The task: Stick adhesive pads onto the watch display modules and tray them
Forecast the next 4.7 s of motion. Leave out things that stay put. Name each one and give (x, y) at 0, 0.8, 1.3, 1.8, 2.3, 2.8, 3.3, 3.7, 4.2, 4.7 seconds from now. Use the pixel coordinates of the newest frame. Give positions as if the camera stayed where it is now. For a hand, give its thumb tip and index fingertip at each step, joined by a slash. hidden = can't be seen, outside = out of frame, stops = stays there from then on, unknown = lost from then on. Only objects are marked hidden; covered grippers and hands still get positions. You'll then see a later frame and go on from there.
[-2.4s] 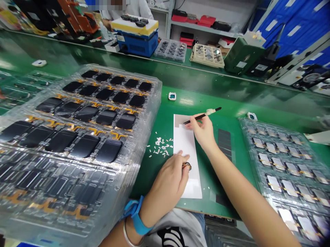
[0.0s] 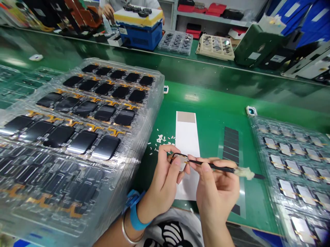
black tweezers with tape wrap: (226, 169) (226, 171) (222, 171) (235, 175) (239, 173) (234, 169) (269, 175) (273, 185) (273, 189) (273, 189)
watch display module: (179, 162) (179, 162) (183, 167) (198, 169) (201, 172) (203, 176) (195, 170) (204, 193) (209, 206) (208, 200)
left hand: (177, 156)/(179, 156) (182, 157)/(178, 157) (180, 161)/(179, 158) (181, 161)/(182, 149) (192, 167)/(193, 169) (189, 161)/(193, 161) (199, 165)/(196, 166) (203, 187)/(216, 199) (204, 222)/(223, 222) (206, 220)/(222, 215)
right hand: (204, 162)/(213, 164) (204, 164)/(213, 166) (195, 165)/(200, 156) (203, 165)/(213, 157) (207, 169)/(215, 161) (209, 169)/(212, 162) (278, 171)/(249, 174) (247, 176)/(256, 178) (246, 178)/(254, 181) (246, 179)/(254, 182)

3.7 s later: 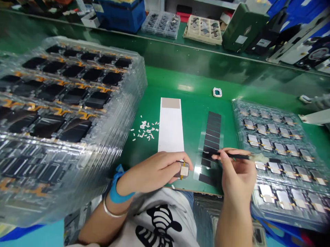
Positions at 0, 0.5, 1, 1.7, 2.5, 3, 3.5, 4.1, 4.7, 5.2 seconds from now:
black tweezers with tape wrap: (243, 157) (243, 161) (243, 161) (245, 160) (248, 161) (256, 176) (256, 176) (258, 175) (273, 200) (253, 188)
watch display module: (181, 169) (185, 180) (185, 176) (185, 171) (184, 167) (209, 168) (208, 165) (205, 162) (187, 161) (181, 149)
clear sheet of black adhesive strips: (212, 145) (212, 145) (212, 145) (212, 145) (212, 145) (212, 145) (212, 145) (208, 145) (206, 137) (206, 137)
black adhesive strip: hidden hidden hidden hidden (208, 164) (220, 166) (222, 166) (223, 165) hidden hidden
left hand: (181, 164)/(192, 173) (179, 194)/(196, 191) (182, 192)/(196, 186) (186, 182)/(197, 175) (191, 170)/(193, 170) (208, 171)/(211, 174) (206, 168)/(210, 170) (206, 165)/(209, 167) (195, 163)/(204, 157) (184, 151)/(197, 133)
right hand: (222, 152)/(230, 154) (221, 154)/(229, 157) (221, 155)/(229, 157) (222, 155)/(229, 157) (229, 154)/(236, 156) (228, 167)/(236, 169) (228, 168)/(236, 170) (235, 167)/(242, 169) (230, 177)/(257, 188) (210, 164)/(232, 172)

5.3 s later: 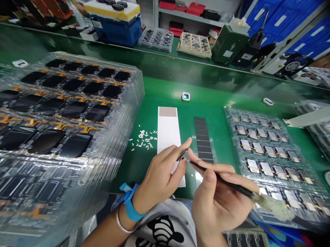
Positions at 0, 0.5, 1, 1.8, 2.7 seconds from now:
black tweezers with tape wrap: (243, 191) (233, 183) (232, 182) (228, 183) (187, 166)
watch display module: (181, 155) (180, 153) (180, 152) (179, 152) (157, 230)
left hand: (184, 159)/(193, 139) (183, 158)/(190, 137) (181, 156)/(188, 136) (180, 156)/(188, 136) (153, 232)/(164, 212)
right hand: (206, 170)/(225, 177) (199, 164)/(217, 170) (199, 163)/(215, 169) (195, 163)/(210, 170) (198, 156)/(186, 148)

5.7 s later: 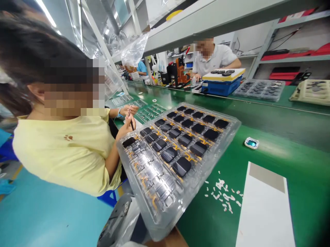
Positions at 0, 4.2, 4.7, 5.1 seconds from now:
watch display module: (129, 142) (132, 143) outside outside

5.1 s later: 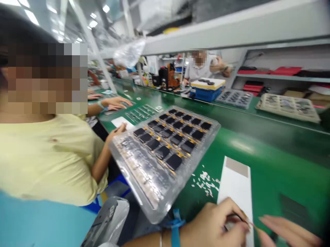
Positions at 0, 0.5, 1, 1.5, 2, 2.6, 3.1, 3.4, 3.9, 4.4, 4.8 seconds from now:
black tweezers with tape wrap: hidden outside outside outside outside outside outside outside (283, 179) (279, 176) (280, 177)
watch display module: (236, 221) (226, 209) (226, 211) outside (228, 217) (227, 212) (231, 218) (239, 227) (245, 238) (247, 242) (246, 241)
left hand: (253, 238)/(253, 226) (233, 214)/(234, 219) (234, 213)/(237, 219) outside (235, 215)/(233, 217) (232, 213)/(229, 215) (233, 214)/(232, 218) (242, 230)/(247, 236) (244, 240)/(251, 246) stops

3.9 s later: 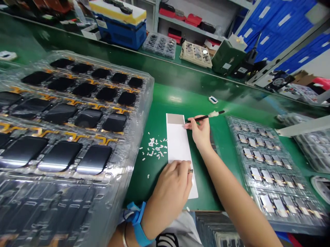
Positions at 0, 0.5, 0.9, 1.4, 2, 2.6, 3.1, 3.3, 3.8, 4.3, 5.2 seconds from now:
black tweezers with tape wrap: (206, 117) (204, 116) (204, 116) (202, 116) (202, 115) (204, 116) (260, 180) (236, 179) (225, 172) (224, 170) (261, 177)
watch display module: (190, 172) (191, 172) (190, 172) (190, 172) (187, 168) (187, 168) (184, 165) (185, 164) (183, 164) (183, 164) (185, 167)
small grey adhesive pad: hidden (182, 122) (182, 122) (181, 122) (179, 123) (180, 126) (194, 163) (188, 163) (186, 161) (185, 162) hidden
left hand: (190, 173)/(194, 173) (190, 174)/(195, 171) (190, 174)/(194, 171) (190, 173)/(193, 173) (189, 170)/(192, 169) (188, 170)/(190, 168) (183, 159)/(182, 157) (183, 159)/(182, 158) (180, 158)/(181, 158) (182, 159)/(181, 159) (191, 164)/(184, 161)
right hand: (190, 115)/(197, 117) (190, 116)/(196, 118) (190, 116)/(196, 118) (188, 117)/(193, 119) (184, 118)/(188, 118) (188, 115)/(192, 116) (215, 163)/(224, 166) (207, 164)/(215, 169) (203, 162)/(211, 167) (202, 161)/(210, 166) (226, 167)/(233, 170)

